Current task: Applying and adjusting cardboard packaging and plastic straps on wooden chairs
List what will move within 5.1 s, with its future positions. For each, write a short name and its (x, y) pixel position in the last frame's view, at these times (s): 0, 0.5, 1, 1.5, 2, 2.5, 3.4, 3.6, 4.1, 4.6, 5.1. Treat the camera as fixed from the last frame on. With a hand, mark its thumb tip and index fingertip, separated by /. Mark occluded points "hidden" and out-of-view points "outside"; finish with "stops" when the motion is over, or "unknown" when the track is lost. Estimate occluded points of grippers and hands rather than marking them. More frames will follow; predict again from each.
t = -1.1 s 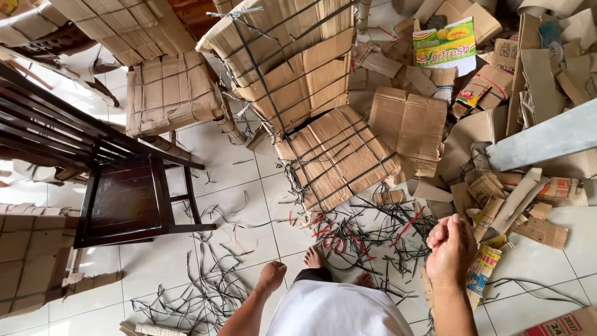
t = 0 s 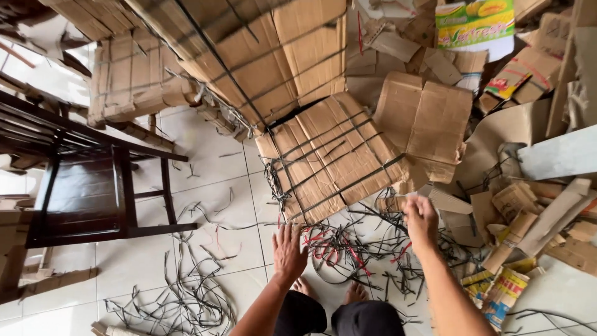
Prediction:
cardboard-wrapped chair with black straps: (326, 151) (322, 156) (303, 143) (291, 142) (290, 133) stops
long gray plastic strap: hidden hidden hidden (256, 184) (301, 207) (322, 224) (383, 227) (370, 241) (317, 224) (320, 168) (322, 167)
left hand: (307, 248)/(299, 222) (323, 219)/(308, 202) (267, 187)/(265, 171) (266, 192)/(245, 193) (321, 219)/(329, 225) (333, 245)/(333, 250) (316, 250)/(311, 256) (320, 249)/(318, 236) (312, 215)/(325, 212) (316, 171)/(326, 172) (313, 186)/(322, 182)
right hand: (409, 201)/(406, 200) (385, 159)/(394, 148) (349, 172)/(356, 160) (336, 177)/(344, 163) (339, 175)/(346, 162) (310, 233)/(316, 245) (395, 216)/(389, 209) (381, 217)/(374, 216) (326, 233)/(321, 222) (319, 168)/(316, 181) (320, 124)/(322, 125)

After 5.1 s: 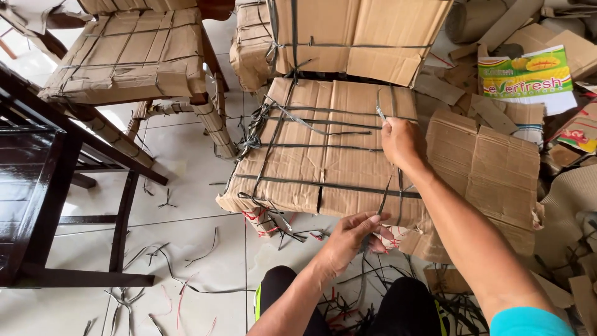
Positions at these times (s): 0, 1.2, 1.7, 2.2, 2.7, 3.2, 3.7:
long gray plastic strap: (386, 191) (378, 181) (363, 175) (362, 141) (378, 165) (386, 170) (368, 147)
left hand: (378, 217)/(389, 215) (353, 217)/(369, 222) (355, 202)/(370, 212) (363, 150)/(377, 152) (367, 171)/(376, 168) (384, 218)/(398, 229) (374, 157)/(390, 156)
right hand: (385, 126)/(383, 132) (377, 119)/(379, 131) (374, 92)/(389, 84) (366, 125)/(382, 124) (374, 124)/(380, 120) (370, 104)/(369, 102) (388, 130)/(385, 120)

